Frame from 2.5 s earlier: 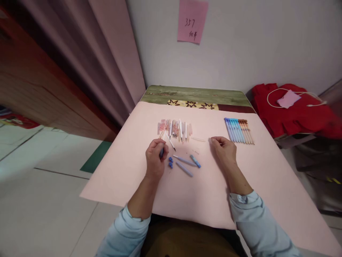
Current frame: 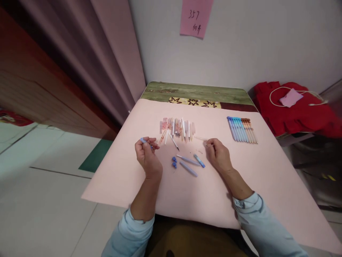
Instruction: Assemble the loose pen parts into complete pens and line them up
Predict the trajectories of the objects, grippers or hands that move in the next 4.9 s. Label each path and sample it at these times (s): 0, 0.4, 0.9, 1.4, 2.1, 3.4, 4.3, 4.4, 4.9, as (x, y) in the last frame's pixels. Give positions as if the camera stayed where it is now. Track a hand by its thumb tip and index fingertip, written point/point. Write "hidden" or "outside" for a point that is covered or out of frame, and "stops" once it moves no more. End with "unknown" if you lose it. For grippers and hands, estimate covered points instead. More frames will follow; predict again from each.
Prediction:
blue pen upper section: (146, 143) (150, 142) (160, 133) (167, 130) (172, 128) (183, 132) (185, 136) (185, 135) (168, 126)
left hand: (146, 142)/(149, 140) (151, 141)/(154, 140) (161, 133)/(164, 132) (168, 131)/(171, 131) (171, 130)/(175, 130) (182, 135)/(185, 131) (185, 140)/(190, 135) (184, 139)/(189, 135) (169, 129)/(171, 128)
right hand: (209, 145)/(206, 144) (210, 145)/(207, 142) (206, 145)/(203, 146) (202, 148)/(201, 145) (189, 103)/(188, 103) (191, 128)/(191, 128) (192, 134)/(191, 132) (196, 132)/(194, 132) (202, 160)/(205, 161)

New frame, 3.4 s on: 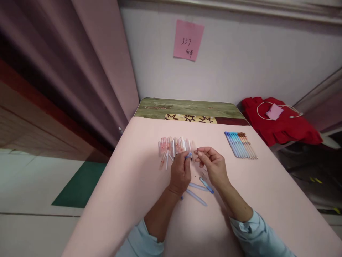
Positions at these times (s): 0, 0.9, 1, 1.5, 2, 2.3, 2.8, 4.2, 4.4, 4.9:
blue pen upper section: (189, 156) (193, 161) (192, 161) (172, 150) (175, 151) (175, 152) (175, 151) (181, 154) (184, 157) (189, 159)
lavender pen barrel with refill: (198, 187) (198, 187) (198, 187) (198, 187) (198, 187) (198, 187) (198, 187) (205, 162) (206, 157) (212, 159)
blue patterned pen upper section: (207, 185) (207, 185) (207, 185) (207, 185) (206, 180) (207, 181) (211, 166) (199, 172) stops
left hand: (189, 160)/(191, 155) (194, 166)/(197, 160) (192, 165)/(196, 160) (174, 154)/(175, 152) (177, 155)/(178, 152) (177, 155)/(178, 152) (177, 155)/(177, 152) (183, 158)/(182, 152) (187, 159)/(188, 154) (192, 161)/(194, 156)
right hand: (198, 152)/(197, 150) (202, 160)/(199, 157) (206, 157)/(202, 156) (211, 184)/(214, 185) (212, 193)/(214, 187) (213, 190)/(216, 187) (211, 170)/(210, 173) (206, 170)/(207, 170) (212, 161)/(210, 160) (213, 160)/(210, 157)

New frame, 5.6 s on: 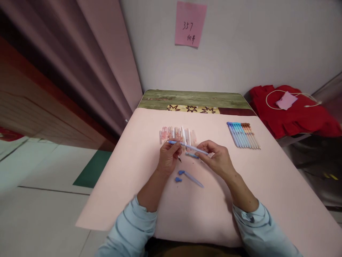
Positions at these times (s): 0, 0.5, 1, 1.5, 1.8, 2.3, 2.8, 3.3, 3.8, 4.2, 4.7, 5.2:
blue pen upper section: (174, 143) (176, 143) (176, 143) (175, 141) (173, 139) (175, 140) (174, 140) (176, 140) (177, 140) (164, 135) (168, 136) (191, 153)
lavender pen barrel with refill: (196, 149) (197, 149) (196, 149) (188, 149) (186, 148) (188, 149) (187, 149) (187, 150) (188, 151) (178, 149) (172, 153) (179, 167)
blue pen topper: (181, 172) (181, 172) (181, 172) (181, 172) (181, 172) (181, 172) (181, 172) (181, 172) (181, 172) (181, 172) (181, 170) (205, 140)
left hand: (181, 143)/(179, 142) (181, 142)/(180, 144) (182, 143)/(181, 146) (181, 143)/(183, 143) (181, 142)/(181, 141) (182, 143)/(181, 140) (181, 143)/(180, 140) (183, 144)/(182, 141) (184, 144)/(183, 141) (173, 138)/(172, 138) (168, 136)/(170, 140) (190, 153)/(191, 155)
right hand: (197, 153)/(198, 151) (197, 151)/(198, 151) (196, 152)/(197, 152) (194, 150)/(194, 159) (191, 153)/(190, 150) (193, 150)/(190, 159) (191, 151)/(191, 158) (189, 153)/(192, 157) (187, 155)/(190, 157) (186, 157)/(189, 157) (181, 171)/(179, 170) (208, 139)/(205, 139)

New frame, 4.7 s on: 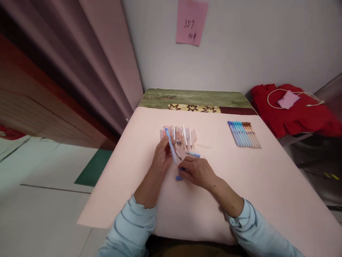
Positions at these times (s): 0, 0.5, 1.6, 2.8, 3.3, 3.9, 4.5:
blue pen upper section: (168, 135) (192, 152) (195, 151) (179, 136) (233, 120) (228, 126) (228, 126)
lavender pen barrel with refill: (173, 152) (184, 165) (185, 165) (189, 146) (241, 129) (236, 135) (236, 135)
blue pen topper: (181, 169) (206, 139) (199, 144) (175, 129) (232, 113) (226, 122) (226, 122)
left hand: (168, 135)/(171, 139) (191, 152)/(192, 154) (192, 153)/(193, 155) (181, 140)/(181, 141) (174, 136)/(178, 138) (176, 137)/(179, 139) (157, 134)/(163, 137)
right hand: (181, 170)/(180, 168) (209, 138)/(206, 138) (201, 144)/(199, 143) (187, 155)/(188, 155) (235, 136)/(235, 136) stops

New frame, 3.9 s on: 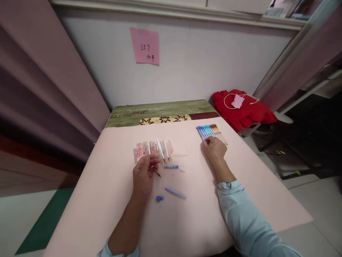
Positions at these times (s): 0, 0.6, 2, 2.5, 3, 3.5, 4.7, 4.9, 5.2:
lavender pen barrel: (175, 193) (175, 193) (191, 144) (189, 145) (179, 155) (178, 159) (170, 163) (167, 164) (157, 165)
white ink refill: (158, 173) (158, 173) (158, 173) (156, 175) (157, 164) (160, 164) (155, 158) (159, 160) (148, 163)
left hand: (149, 157)/(154, 157) (127, 159)/(135, 160) (145, 164)/(150, 162) (156, 172)/(158, 174) (155, 164)/(158, 163) (156, 165)/(159, 164) (152, 165)/(149, 153) (158, 165)/(158, 158) (155, 163)/(156, 162)
right hand: (207, 141)/(206, 141) (205, 142)/(207, 141) (189, 145)/(189, 147) (187, 145)/(189, 148) (181, 156)/(179, 154) (179, 161)/(177, 161) (170, 168)/(170, 164) (169, 169)/(169, 165) (172, 164)/(172, 162)

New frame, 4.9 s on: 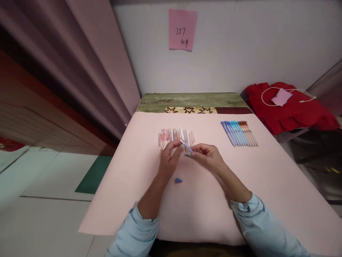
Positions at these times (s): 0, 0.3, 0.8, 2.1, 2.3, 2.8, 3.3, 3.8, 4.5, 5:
lavender pen barrel: (190, 149) (180, 148) (162, 147) (176, 152) (165, 147) (161, 145) (162, 146) (167, 147) (172, 149) (172, 150)
blue patterned pen upper section: (190, 156) (190, 156) (190, 156) (186, 153) (176, 145) (169, 142) (172, 143) (177, 145) (182, 149) (184, 149)
white ink refill: (184, 143) (175, 143) (158, 140) (177, 147) (164, 143) (159, 142) (160, 142) (165, 143) (170, 144) (171, 145)
small metal spring: (202, 162) (202, 162) (202, 162) (202, 162) (202, 162) (201, 160) (202, 159) (199, 150) (190, 153) (193, 151)
left hand: (181, 149)/(182, 143) (179, 146)/(179, 146) (162, 140)/(165, 140) (188, 154)/(185, 153) (178, 146)/(173, 147) (172, 143)/(167, 146) (173, 144)/(168, 146) (179, 147)/(173, 147) (183, 149)/(179, 145) (184, 151)/(180, 148)
right hand: (191, 155)/(190, 151) (194, 150)/(193, 150) (200, 150)/(200, 151) (202, 148)/(201, 146) (208, 152)/(209, 154) (203, 160)/(203, 161) (205, 160)/(205, 163) (201, 153)/(203, 154) (189, 156)/(191, 155) (192, 152)/(194, 151)

